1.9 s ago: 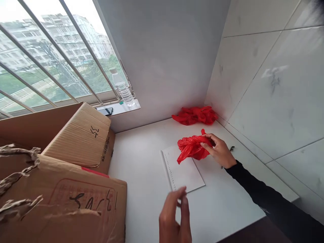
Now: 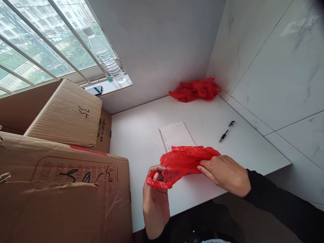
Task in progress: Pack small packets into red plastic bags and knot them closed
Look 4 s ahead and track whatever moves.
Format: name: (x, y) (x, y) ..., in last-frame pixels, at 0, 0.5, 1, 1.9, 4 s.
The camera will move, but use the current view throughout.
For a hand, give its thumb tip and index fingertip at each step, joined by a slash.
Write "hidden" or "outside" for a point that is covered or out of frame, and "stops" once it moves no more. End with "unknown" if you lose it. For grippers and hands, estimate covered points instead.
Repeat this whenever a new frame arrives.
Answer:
red plastic bag with packets: (182, 163) (187, 165) (189, 169) (188, 169) (192, 176)
left hand: (154, 175)/(164, 172) (175, 176)/(165, 176) (176, 172)/(169, 164) (176, 173)/(167, 160) (163, 179)/(164, 167)
right hand: (199, 165)/(209, 176) (202, 157)/(195, 155) unknown

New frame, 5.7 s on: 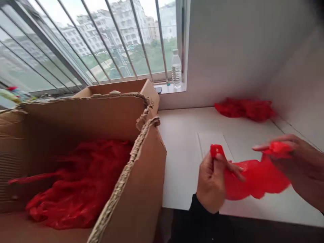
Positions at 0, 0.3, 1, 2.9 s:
red plastic bag with packets: (253, 178) (251, 164) (264, 175) hidden
left hand: (219, 155)/(235, 171) (224, 144)/(230, 150) (254, 153)/(258, 170) unknown

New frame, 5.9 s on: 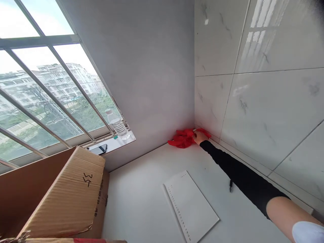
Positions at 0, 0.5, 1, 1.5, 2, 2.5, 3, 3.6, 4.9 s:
red plastic bag with packets: (191, 135) (200, 145) (226, 227) (228, 241) outside (229, 242) outside outside outside
right hand: (192, 134)/(193, 131) (203, 141)/(205, 143) (238, 211)/(235, 217) (244, 211)/(232, 205) (238, 213)/(236, 213) (253, 213)/(247, 199) outside outside (235, 225)/(236, 230)

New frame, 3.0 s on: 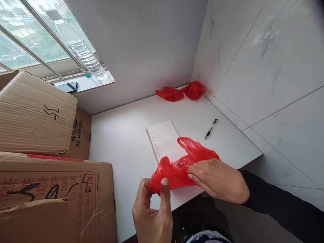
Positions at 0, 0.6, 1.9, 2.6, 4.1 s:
red plastic bag with packets: (180, 170) (181, 180) (181, 177) (180, 175) (184, 178)
left hand: (165, 181)/(163, 190) (171, 189)/(175, 193) (160, 194)/(150, 184) (162, 192)/(151, 183) (165, 195)/(152, 184)
right hand: (191, 174)/(193, 179) (190, 169)/(192, 174) (193, 158)/(193, 161) (196, 161)/(188, 161) (198, 164)/(189, 162)

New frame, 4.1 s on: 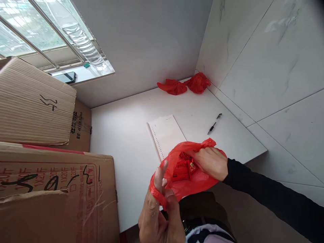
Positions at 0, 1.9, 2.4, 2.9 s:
red plastic bag with packets: (185, 171) hidden hidden (163, 218)

